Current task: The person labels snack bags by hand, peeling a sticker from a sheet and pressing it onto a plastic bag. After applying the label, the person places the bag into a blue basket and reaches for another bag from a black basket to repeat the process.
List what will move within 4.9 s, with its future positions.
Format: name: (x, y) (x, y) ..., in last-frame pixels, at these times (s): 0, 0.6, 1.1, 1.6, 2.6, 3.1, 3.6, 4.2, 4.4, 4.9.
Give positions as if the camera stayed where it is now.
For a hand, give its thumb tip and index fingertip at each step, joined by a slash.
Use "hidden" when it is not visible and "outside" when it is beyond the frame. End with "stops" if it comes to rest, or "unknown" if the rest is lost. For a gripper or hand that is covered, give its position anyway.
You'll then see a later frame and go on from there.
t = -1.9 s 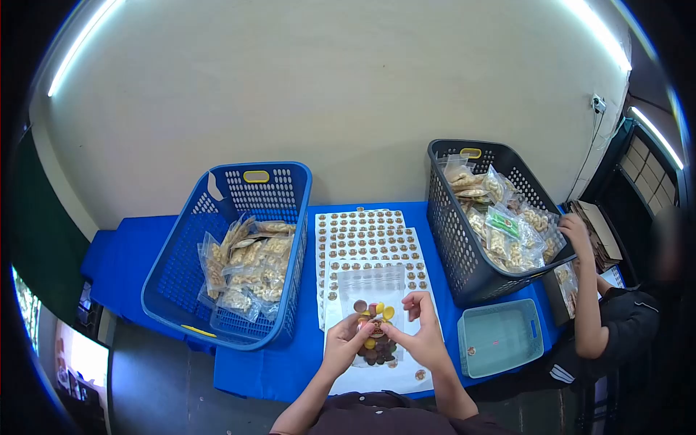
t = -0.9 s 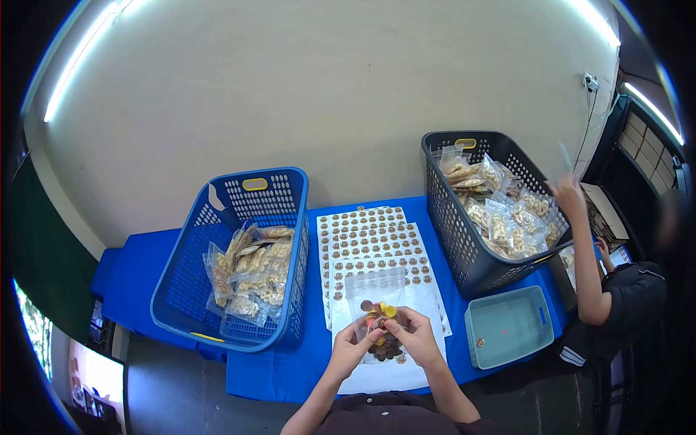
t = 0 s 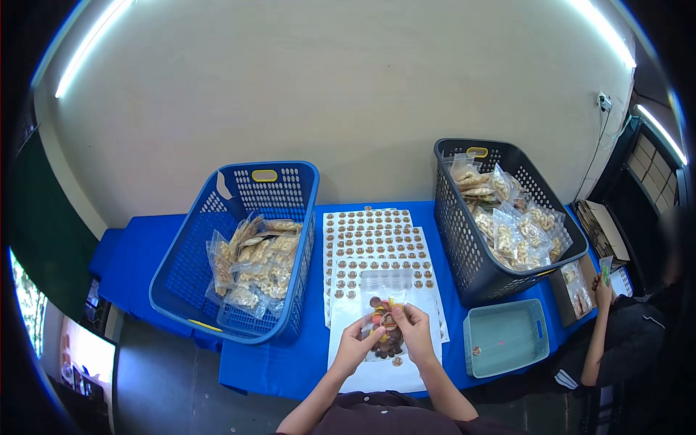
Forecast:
clear bag of multicolored candies: (386, 318) (381, 320) (388, 327) (400, 324) (385, 315) (386, 319) (360, 313) (346, 341) (346, 333) (408, 319)
left hand: (384, 329)/(382, 315) (371, 318)/(378, 316) (377, 322)/(387, 322) (394, 335)/(395, 323) (381, 322)/(381, 317) (368, 315)/(372, 308) (331, 284)/(344, 293) (354, 312)/(353, 317) (336, 299)/(338, 311) (396, 292)/(395, 299)
right hand: (394, 310)/(389, 310) (399, 306)/(390, 308) (406, 321)/(398, 328) (410, 322)/(403, 324) (389, 325)/(389, 320) (391, 319)/(388, 322) (366, 338)/(368, 319) (363, 328)/(371, 327) (360, 338)/(368, 337) (421, 339)/(425, 343)

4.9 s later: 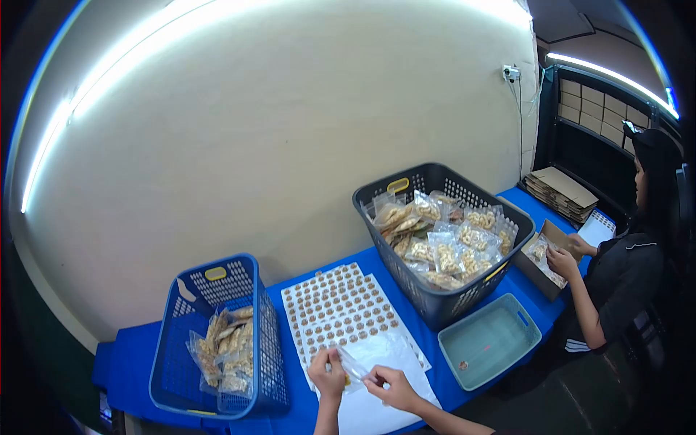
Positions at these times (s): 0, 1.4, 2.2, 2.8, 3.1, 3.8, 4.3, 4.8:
clear bag of multicolored candies: (350, 370) (408, 378) (376, 391) (354, 359) (350, 374) (329, 365) (357, 332) hidden
left hand: (332, 350)/(335, 355) (403, 370)/(402, 375) (346, 361)/(354, 360) (351, 372)/(362, 367) (340, 371)/(351, 369) (315, 366)/(323, 362) (311, 366)/(315, 356) (266, 401)/(267, 387)
right hand: (365, 384)/(373, 385) (427, 372)/(427, 368) (420, 381)/(418, 393) (376, 384)/(377, 389) (366, 399)/(369, 401) (336, 386)/(336, 387) (356, 355)/(355, 355) (384, 325)/(380, 330)

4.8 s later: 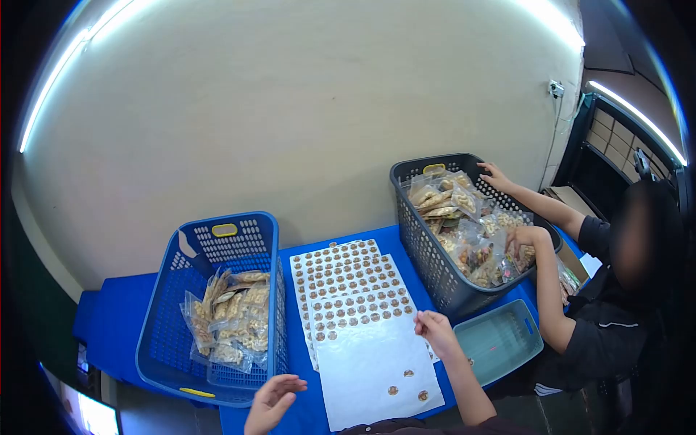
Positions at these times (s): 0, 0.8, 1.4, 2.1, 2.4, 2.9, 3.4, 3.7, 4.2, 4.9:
clear bag of pale curved snacks: hidden (266, 314) (236, 262) (379, 322) (339, 363) (244, 348) (245, 347) (245, 347) (257, 347) (357, 357)
round brown label sticker: (332, 335) (332, 335) (332, 335) (332, 335) (332, 335) (332, 335) (331, 334) (331, 343) (383, 354) (359, 366)
left hand: (294, 395)/(294, 378) (268, 306)/(267, 307) (233, 263)/(231, 257) (352, 387)/(356, 367) (319, 386)/(327, 374) (238, 355)/(249, 348) (236, 355)/(248, 348) (238, 353)/(248, 346) (259, 353)/(262, 348) (349, 359)/(356, 358)
right hand: (423, 314)/(416, 319) (457, 345)/(454, 343) (415, 341)/(412, 340) (382, 339)/(371, 331) (353, 379)/(346, 378) (335, 350)/(337, 346) (331, 343)/(334, 333) (330, 350)/(329, 339) (387, 356)/(385, 347) (370, 367)/(367, 351)

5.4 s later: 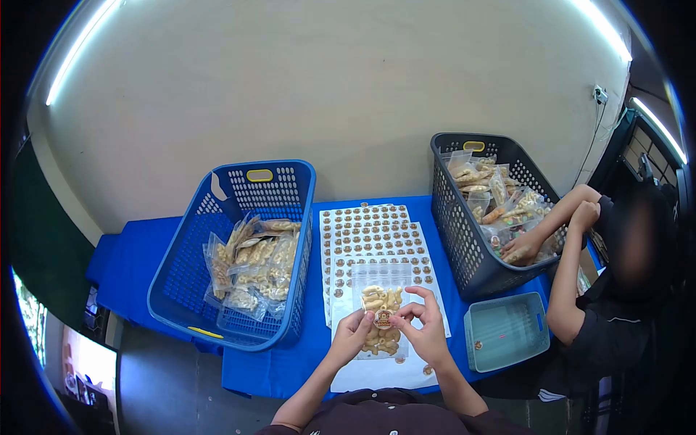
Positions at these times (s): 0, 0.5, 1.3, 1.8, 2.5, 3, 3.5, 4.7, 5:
clear bag of pale curved snacks: (382, 313) (375, 316) (385, 321) (383, 318) (385, 324) (386, 325) (389, 324) (396, 326) (390, 320)
round brown label sticker: (383, 319) (381, 321) (389, 324) (384, 323) (385, 329) (388, 327) (393, 325) (400, 328) (393, 325)
left hand: (372, 311)/(380, 319) (374, 322)/(374, 320) (384, 326)/(386, 319) (376, 316)/(383, 318) (387, 334)/(387, 320) (385, 334)/(385, 319) (385, 325)/(388, 317) (396, 338)/(390, 318) (384, 329)/(384, 320)
right hand: (394, 321)/(407, 293) (394, 321)/(410, 298) (397, 319)/(395, 314) (388, 338)/(392, 314) (390, 327)/(391, 318) (396, 321)/(393, 317) (400, 321)/(396, 314) (405, 318)/(400, 318) (392, 331)/(394, 313)

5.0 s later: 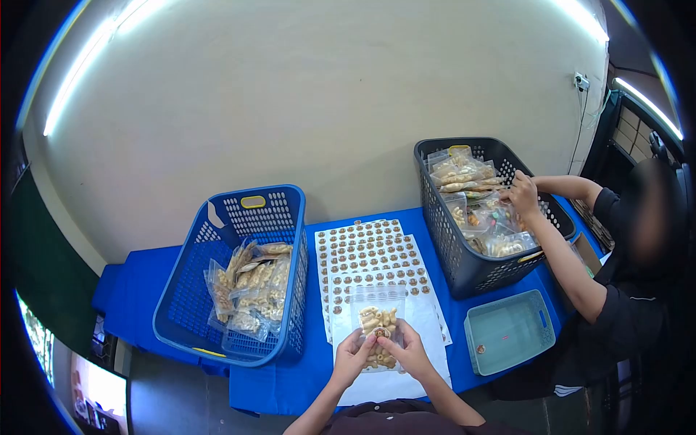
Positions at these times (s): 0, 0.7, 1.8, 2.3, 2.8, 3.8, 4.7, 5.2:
clear bag of pale curved snacks: (380, 330) (351, 329) (289, 329) (376, 368) (421, 338) (466, 307) (472, 320) (455, 318)
round brown label sticker: (382, 334) (350, 340) hidden hidden hidden (484, 305) (485, 320) (465, 319)
left hand: (373, 338)/(375, 330) (330, 315)/(334, 316) (262, 296)/(272, 303) (371, 322)/(377, 318) (419, 317)/(420, 319) (444, 311)/(458, 291) (482, 314)/(479, 312) (473, 318)/(465, 314)
right hand: (381, 340)/(383, 323) (372, 340)/(382, 308) (367, 363)/(367, 364) (396, 358)/(394, 354) (440, 334)/(444, 335) (506, 320)/(497, 321) (500, 339)/(495, 342) (488, 335)/(485, 336)

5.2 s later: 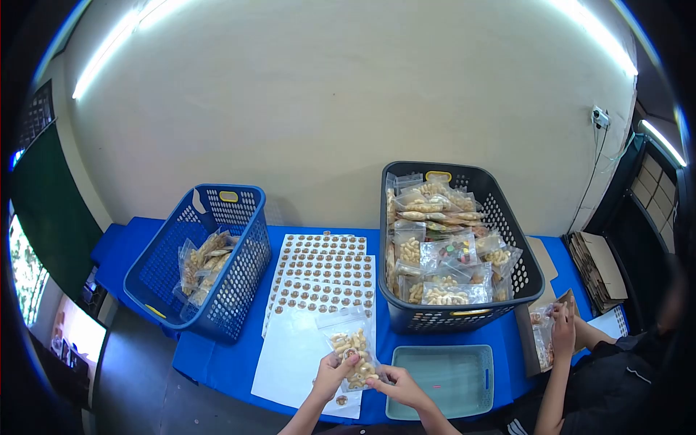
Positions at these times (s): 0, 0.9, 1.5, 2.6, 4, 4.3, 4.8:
clear bag of pale curved snacks: (350, 351) (424, 282) stops
clear bag of brown square snacks: hidden hidden hidden hidden (249, 314) (280, 311) (237, 304)
left hand: (355, 358)/(357, 351) (207, 307)/(211, 304) (191, 263)/(188, 259) (178, 249)/(176, 249) (240, 335)/(246, 323) (241, 330)/(244, 311) (226, 312)/(237, 310)
right hand: (368, 381)/(371, 380) (368, 348)/(365, 358) (313, 356)/(315, 349) (304, 376)/(317, 370) (262, 321)/(253, 316) (269, 322)/(269, 315) (236, 310)/(236, 308)

